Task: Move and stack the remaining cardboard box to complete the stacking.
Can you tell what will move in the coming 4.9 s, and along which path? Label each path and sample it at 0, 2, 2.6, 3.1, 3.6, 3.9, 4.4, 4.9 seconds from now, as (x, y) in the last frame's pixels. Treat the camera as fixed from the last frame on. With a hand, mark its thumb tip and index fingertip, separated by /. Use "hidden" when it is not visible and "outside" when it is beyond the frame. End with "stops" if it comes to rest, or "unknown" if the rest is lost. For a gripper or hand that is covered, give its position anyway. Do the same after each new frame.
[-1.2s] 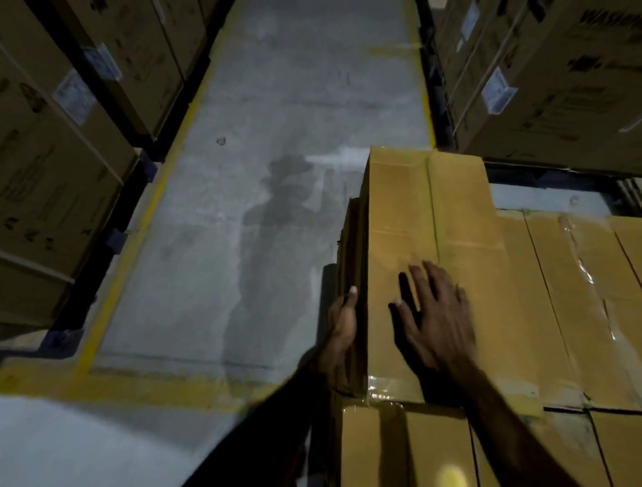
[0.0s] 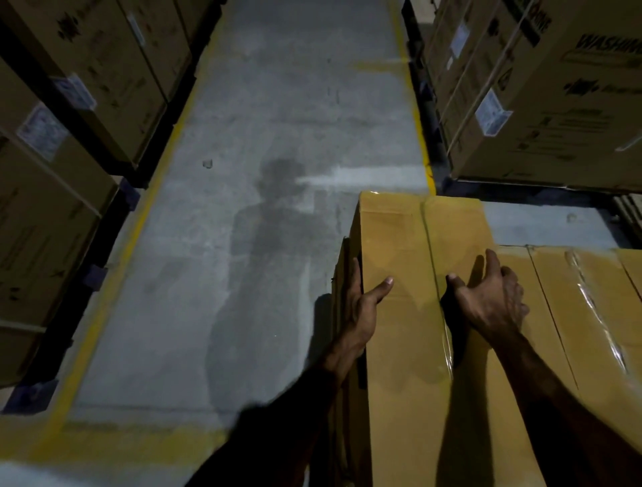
taped yellow-brown cardboard box: (439, 341) hidden hidden (433, 324) (433, 332) (429, 339) stops

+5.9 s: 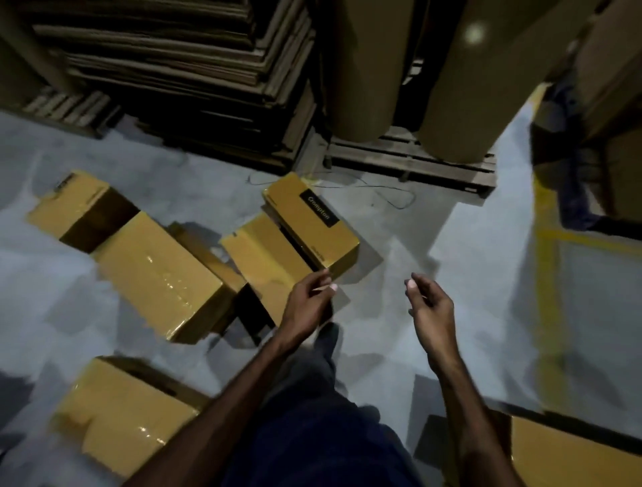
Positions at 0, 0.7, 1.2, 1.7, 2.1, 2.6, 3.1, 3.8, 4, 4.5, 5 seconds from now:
Crompton ceiling fan cardboard box: (312, 223) (312, 223) (312, 223) (312, 223) (307, 222) (302, 236) (309, 239) (350, 234) (363, 234) (407, 227) (584, 359)
left hand: (337, 285)/(330, 270) (265, 249)/(263, 237) (277, 215)/(273, 210) (322, 200)/(310, 203) (346, 212)/(316, 223) (336, 227)/(302, 230) (322, 233)/(295, 232) (320, 206)/(323, 202) (330, 197)/(334, 202) (372, 172)/(375, 183) (603, 264)/(600, 267)
right hand: (409, 283)/(412, 274) (328, 246)/(338, 240) (325, 209)/(332, 210) (350, 191)/(352, 195) (350, 219)/(353, 226) (337, 233)/(341, 243) (345, 232)/(347, 243) (381, 197)/(380, 208) (399, 188)/(398, 200) (475, 200)/(471, 207) outside

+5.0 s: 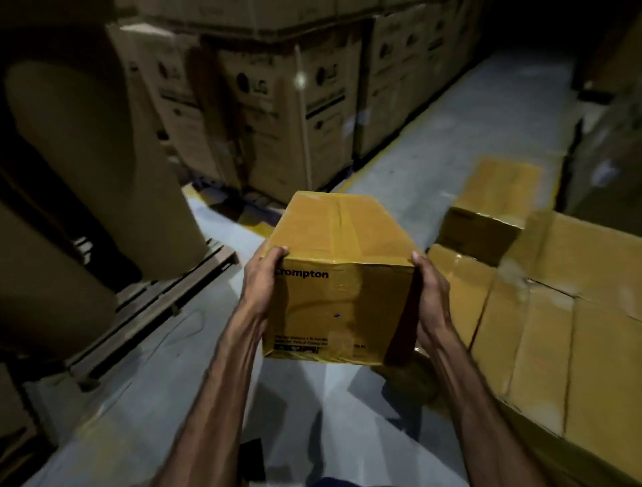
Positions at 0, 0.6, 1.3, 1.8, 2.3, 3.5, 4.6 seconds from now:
Crompton ceiling fan cardboard box: (341, 278) (615, 357) (625, 316) outside outside (586, 225) (583, 224)
left hand: (285, 245)/(290, 245) (564, 282)/(562, 292) (576, 247)/(578, 259) (605, 214)/(603, 223) (625, 206)/(609, 202) (542, 240)/(536, 223) (538, 241)/(527, 219)
right hand: (413, 252)/(401, 253) outside outside outside outside (627, 265)/(628, 252) (621, 255)/(624, 263)

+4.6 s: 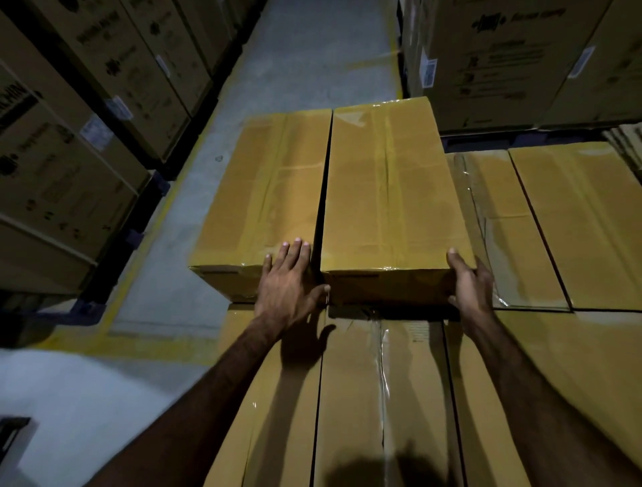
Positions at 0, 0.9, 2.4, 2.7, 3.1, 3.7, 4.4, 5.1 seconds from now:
left hand: (327, 281)/(303, 240) (310, 277)/(303, 242) (306, 312)/(306, 265) (342, 450)/(336, 380) unknown
right hand: (454, 248)/(465, 249) (436, 247)/(451, 241) (468, 292)/(486, 274) (527, 446)/(539, 399) outside unknown

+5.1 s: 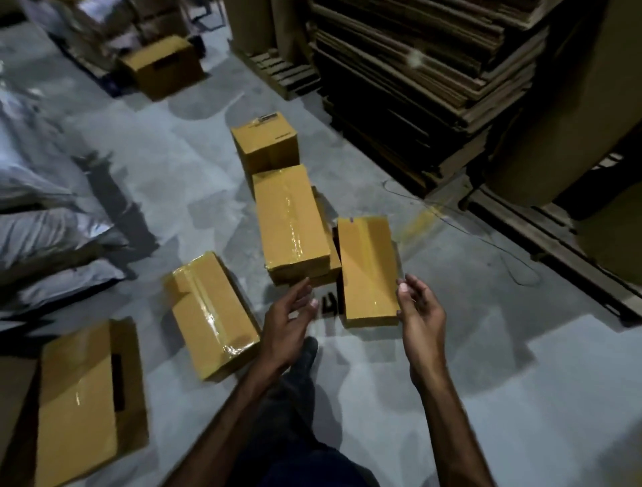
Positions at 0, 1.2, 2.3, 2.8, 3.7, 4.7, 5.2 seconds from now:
Crompton cardboard box with shiny tape: (292, 225) (287, 210) (319, 174) (404, 193) outside hidden hidden
left hand: (315, 300)/(307, 276) (263, 238)/(265, 244) (281, 141)/(282, 151) (381, 131)/(384, 141) unknown
right hand: (401, 285)/(406, 275) (322, 228)/(328, 233) (366, 152)/(366, 164) (491, 202)/(484, 216) unknown

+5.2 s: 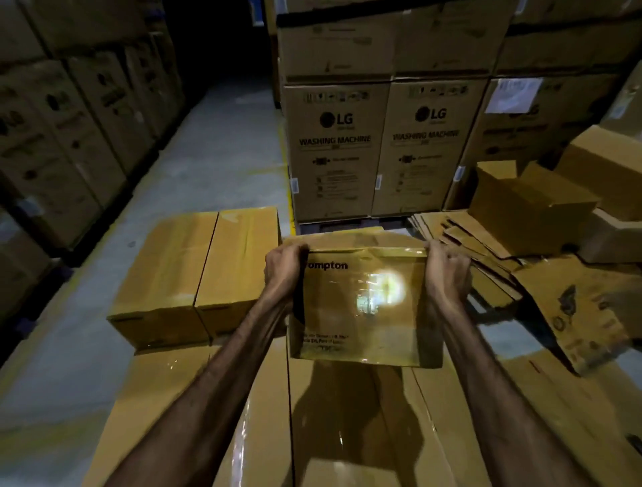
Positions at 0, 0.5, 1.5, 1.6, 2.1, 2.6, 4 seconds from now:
Crompton cardboard box with shiny tape: (364, 299) (344, 239) (327, 255) (326, 254) (323, 256) (317, 259) (317, 255)
left hand: (307, 240)/(309, 251) (305, 264)/(300, 247) (291, 287)/(288, 270) (287, 284)/(287, 271) (279, 299)/(275, 283) stops
right hand: (436, 239)/(428, 259) (388, 265)/(388, 248) (360, 283)/(369, 267) (358, 283)/(373, 268) (351, 282)/(363, 270) (353, 283)/(358, 269) (352, 277)/(359, 269)

